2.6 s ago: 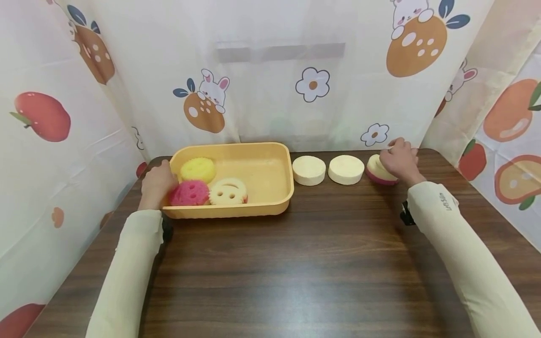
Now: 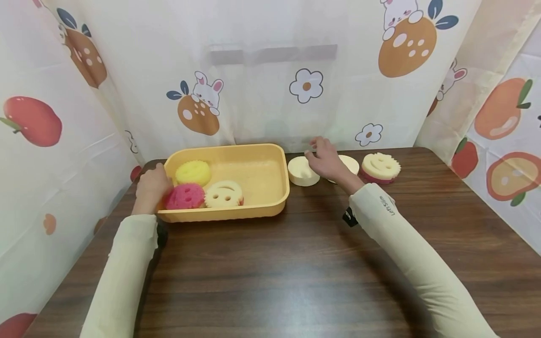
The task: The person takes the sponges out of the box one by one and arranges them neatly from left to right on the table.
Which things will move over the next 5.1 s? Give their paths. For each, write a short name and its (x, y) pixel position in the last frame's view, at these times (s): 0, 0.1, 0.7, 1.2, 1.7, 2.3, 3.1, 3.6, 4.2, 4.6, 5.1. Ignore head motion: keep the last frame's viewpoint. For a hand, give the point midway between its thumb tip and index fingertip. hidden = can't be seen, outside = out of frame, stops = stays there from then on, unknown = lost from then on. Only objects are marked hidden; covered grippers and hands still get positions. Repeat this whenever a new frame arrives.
right hand: (310, 147) (306, 148) (290, 150) (278, 152) (271, 154) (259, 159) (245, 167) (238, 172) (232, 176) (230, 179) (230, 181)

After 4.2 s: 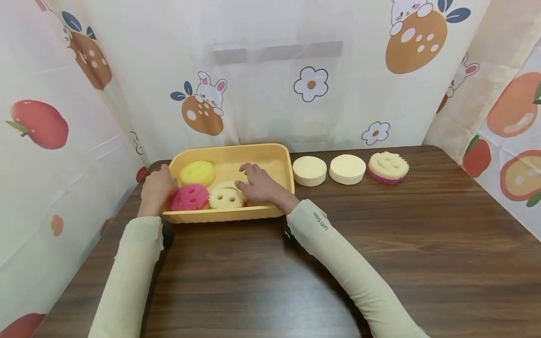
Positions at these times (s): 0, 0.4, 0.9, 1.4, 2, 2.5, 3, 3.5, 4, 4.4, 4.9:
right hand: (236, 176) (234, 179) (234, 182) (233, 186) (234, 189) (235, 189) (235, 189) (234, 189) (236, 186) stops

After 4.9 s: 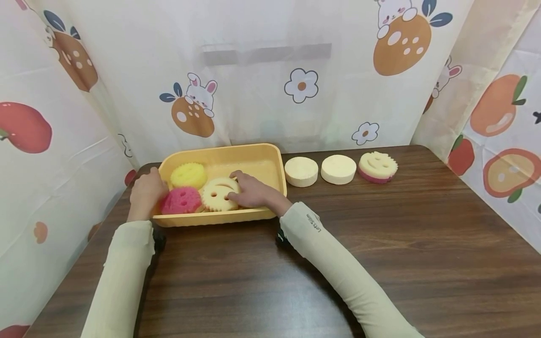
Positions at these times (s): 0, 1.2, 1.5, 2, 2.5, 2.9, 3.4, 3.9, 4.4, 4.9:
cream and pink smiley sponge: (221, 194) (221, 193) (222, 192) (223, 191) (229, 185) (232, 183) (237, 179) (246, 174) (256, 174) (267, 173)
right hand: (228, 186) (228, 183) (229, 183) (229, 180) (235, 173) (238, 173) (244, 168) (253, 163) (263, 161) (275, 160)

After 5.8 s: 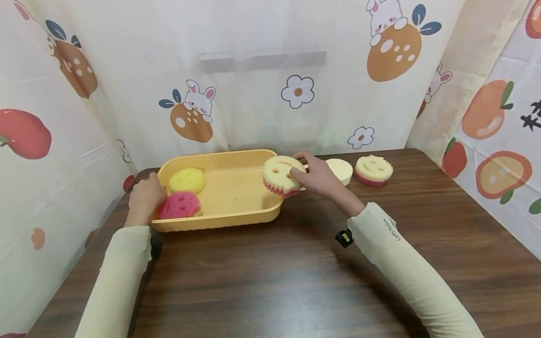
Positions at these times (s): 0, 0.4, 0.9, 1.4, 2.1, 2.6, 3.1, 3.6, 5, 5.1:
cream and pink smiley sponge: (284, 176) (293, 176) (302, 179) (306, 184) (305, 192) (303, 196) (302, 199) stops
right hand: (292, 165) (303, 166) (313, 169) (319, 174) (316, 182) (314, 186) (313, 189) (311, 191) stops

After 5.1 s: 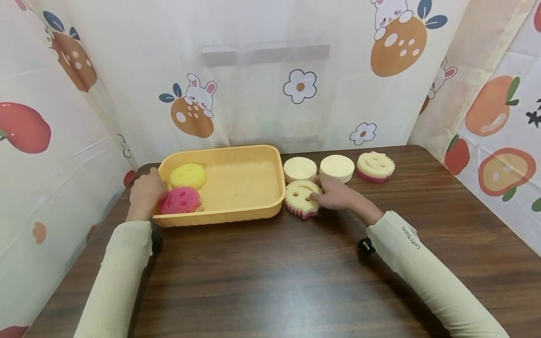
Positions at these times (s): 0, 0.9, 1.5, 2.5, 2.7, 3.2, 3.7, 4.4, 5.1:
right hand: (312, 190) (314, 176) (310, 165) (288, 153) (283, 151) (270, 154) (257, 151) (244, 150) (239, 151)

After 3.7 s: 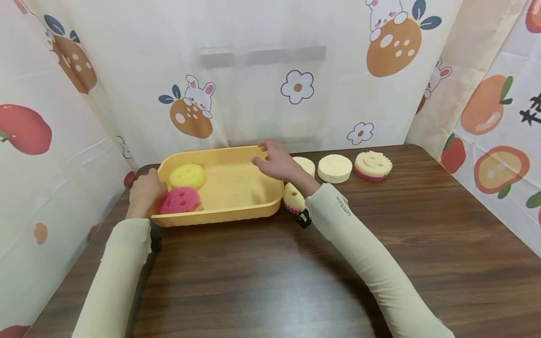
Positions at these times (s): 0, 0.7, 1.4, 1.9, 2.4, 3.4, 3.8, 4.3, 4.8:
right hand: (255, 151) (242, 150) (237, 151) (231, 148) (227, 147) (221, 141) (220, 141) (214, 143) (214, 142)

